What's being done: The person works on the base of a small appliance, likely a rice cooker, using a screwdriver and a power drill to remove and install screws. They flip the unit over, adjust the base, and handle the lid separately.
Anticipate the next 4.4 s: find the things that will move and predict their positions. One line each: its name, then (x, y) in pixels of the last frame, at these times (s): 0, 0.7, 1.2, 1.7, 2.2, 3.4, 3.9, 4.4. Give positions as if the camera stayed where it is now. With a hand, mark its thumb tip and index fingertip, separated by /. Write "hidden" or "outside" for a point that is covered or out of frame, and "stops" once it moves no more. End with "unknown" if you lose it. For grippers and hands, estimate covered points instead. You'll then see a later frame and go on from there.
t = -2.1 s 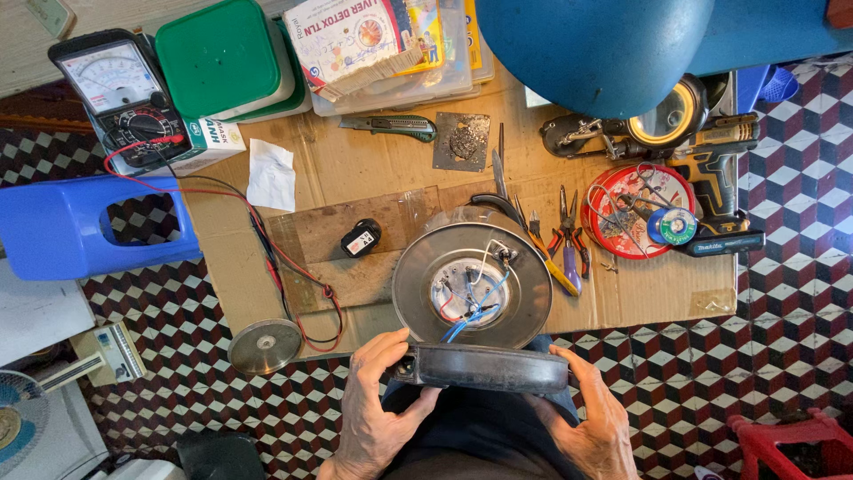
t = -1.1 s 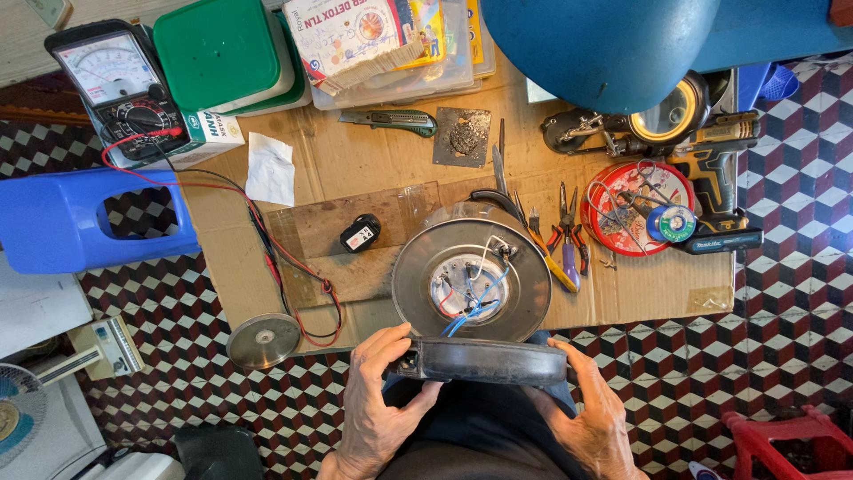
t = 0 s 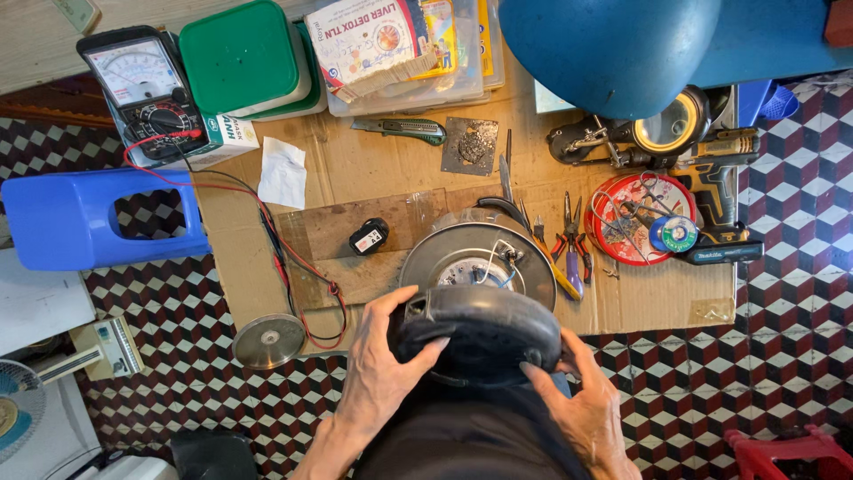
round black plastic base cover: (477, 336) (473, 307) (473, 322) (472, 320) (471, 310) (473, 303) (472, 300) (475, 295)
stainless steel kettle body: (478, 259) (478, 259) (478, 259) (475, 244) (493, 229) hidden hidden hidden
left hand: (439, 345)/(406, 290) (442, 278)/(429, 233) (437, 288)/(428, 245) (435, 289)/(424, 247) (437, 273)/(428, 234) (448, 267)/(436, 230) (428, 292)/(388, 253) (438, 316)/(402, 301)
right hand: (529, 373)/(560, 326) (523, 324)/(553, 301) (621, 279)/(574, 267) (569, 283)/(545, 261) (570, 286)/(555, 276) (505, 305)/(552, 260) (528, 283)/(546, 261) (525, 275)/(547, 255)

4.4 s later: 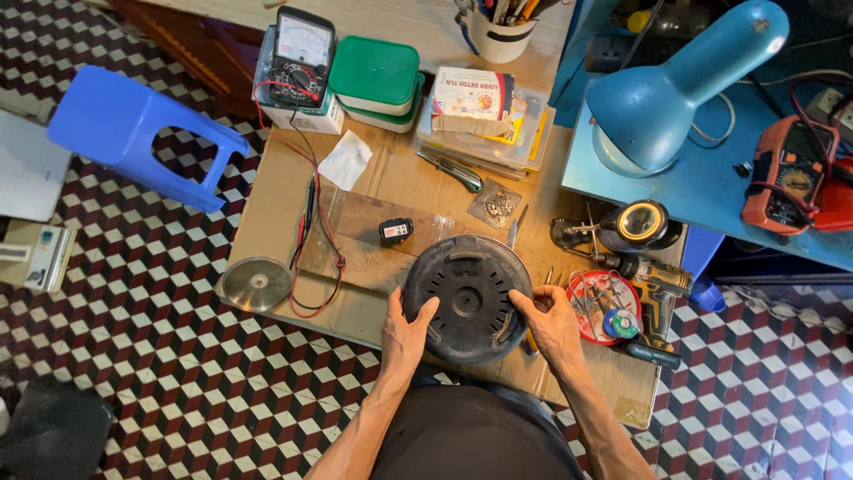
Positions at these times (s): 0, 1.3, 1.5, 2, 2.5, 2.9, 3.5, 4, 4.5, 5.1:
round black plastic base cover: (467, 300) (470, 307) (465, 307) (458, 295) (456, 279) (453, 282) (430, 269) (415, 254) (413, 261) (411, 262)
stainless steel kettle body: hidden (460, 237) (460, 236) (522, 282) (523, 260) (521, 266) (500, 265) (486, 262) (481, 267) (476, 267)
left hand: (434, 300)/(403, 285) (420, 306)/(400, 304) (413, 302)/(400, 300) (408, 256)/(412, 260) (408, 241)/(411, 247) (407, 243)/(402, 251) (399, 233)/(418, 241) (413, 232)/(429, 237) (404, 242)/(419, 255) (407, 244)/(417, 256)
right hand: (513, 295)/(530, 294) (506, 233)/(497, 251) (508, 240)/(503, 258) (537, 266)/(535, 284) (503, 297)/(516, 266) (483, 315)/(514, 269) (450, 317)/(476, 269) (426, 300)/(445, 250) (422, 309)/(445, 258) (416, 321)/(435, 268)

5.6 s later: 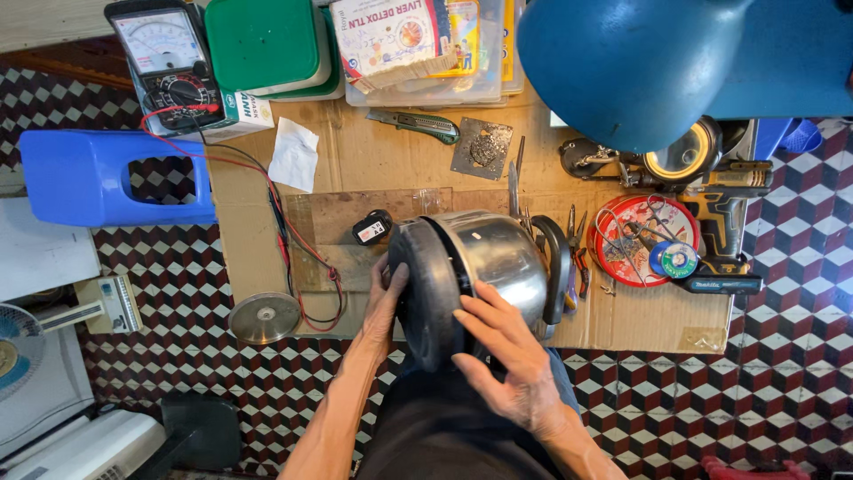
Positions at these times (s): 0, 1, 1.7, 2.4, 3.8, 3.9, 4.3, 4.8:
round black plastic base cover: (424, 293) (463, 282) stops
stainless steel kettle body: (498, 269) (476, 203) (466, 202) stops
left hand: (404, 262)/(393, 245) (427, 273)/(389, 255) (418, 277)/(390, 250) (414, 281)/(391, 256) (415, 276)/(392, 253) stops
right hand: (459, 358)/(461, 314) (527, 288)/(543, 255) (528, 279)/(550, 253) (531, 284)/(553, 260) (534, 285)/(555, 261) (534, 285)/(556, 261) (533, 283)/(553, 259) (531, 280)/(549, 257)

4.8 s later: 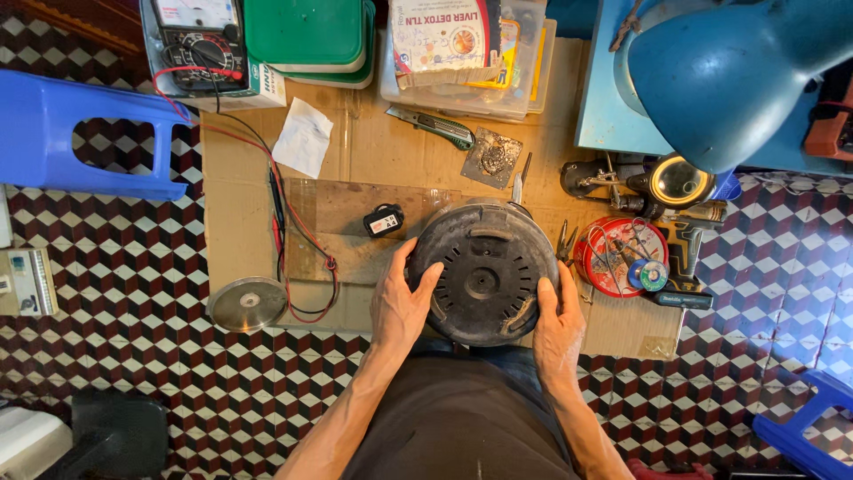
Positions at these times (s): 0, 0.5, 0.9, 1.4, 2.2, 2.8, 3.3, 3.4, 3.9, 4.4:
purple-handled screwdriver: hidden (559, 288) (559, 288) (565, 304) (637, 311) (567, 302) (571, 302) (567, 300) (557, 286) (545, 265)
left hand: (439, 266)/(412, 240) (442, 285)/(421, 243) (481, 300)/(476, 254) (485, 301)/(469, 238) stops
right hand: (546, 281)/(557, 262) (597, 318)/(601, 313) (557, 305)/(583, 294) (557, 312)/(578, 319) (604, 304)/(608, 305) (518, 293)/(532, 284) (504, 276)/(512, 266) (500, 274)/(509, 265) (494, 274)/(502, 263) (486, 261)/(499, 266)

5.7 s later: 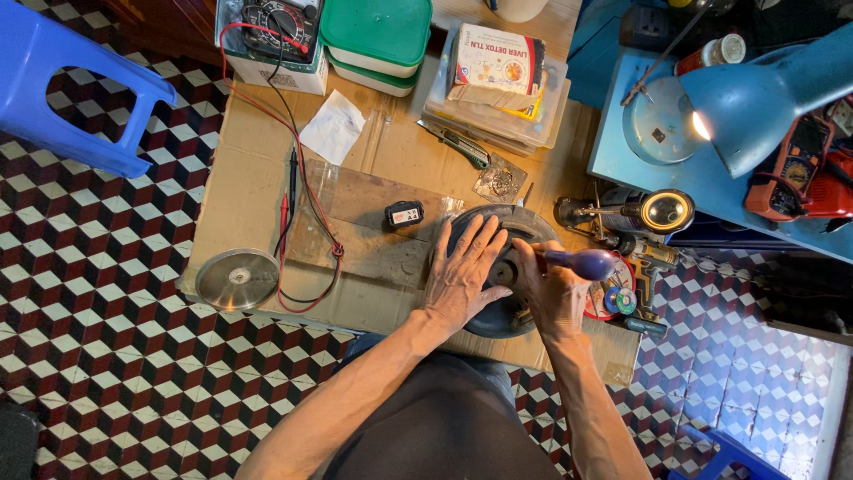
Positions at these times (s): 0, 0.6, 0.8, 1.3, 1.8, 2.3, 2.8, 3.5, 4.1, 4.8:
round black plastic base cover: (498, 271) (498, 271) (498, 271) (498, 271) (497, 271) (498, 285) (496, 285) (490, 283) (484, 283) (483, 283)
purple-handled screwdriver: (580, 263) (569, 277) (570, 257) (557, 272) (566, 279) (567, 289) (545, 294) (551, 297) (521, 277) (517, 276)
left hand: (503, 294)/(503, 233) (505, 295)/(503, 233) (511, 282)/(508, 237) (518, 255)/(516, 243) (497, 239)/(484, 194) (488, 259)/(467, 220) (491, 264)/(471, 219) (507, 251)/(515, 215) (498, 252)/(501, 216) (497, 252)/(497, 215)
right hand: (518, 247)/(527, 246) (521, 256)/(528, 250) (518, 248)/(524, 255) (534, 284)/(556, 249) (542, 274)/(553, 261) (536, 280)/(570, 272) (532, 291)/(559, 282) (532, 288)/(545, 280) (514, 272)/(520, 271) (506, 260)/(518, 267)

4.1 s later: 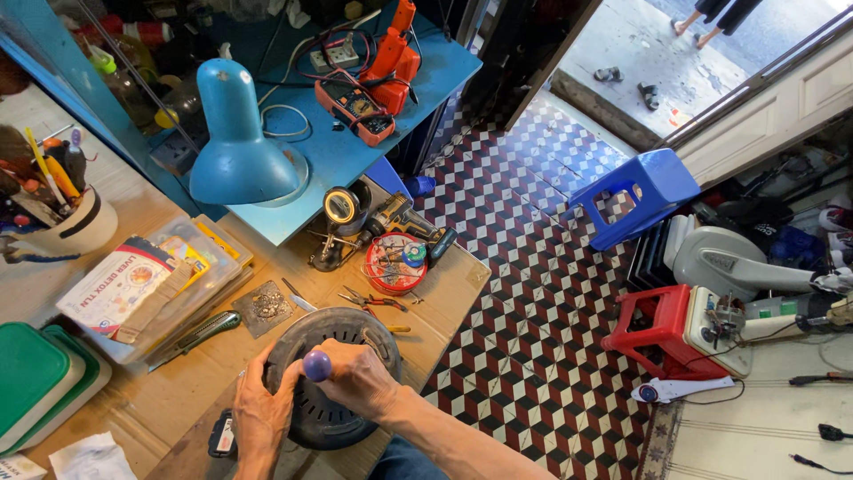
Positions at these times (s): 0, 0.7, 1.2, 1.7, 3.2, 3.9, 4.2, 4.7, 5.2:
purple-handled screwdriver: (317, 365) (318, 365) (348, 346) (373, 339) (367, 362) (367, 354) (347, 349) (355, 351) (356, 357)

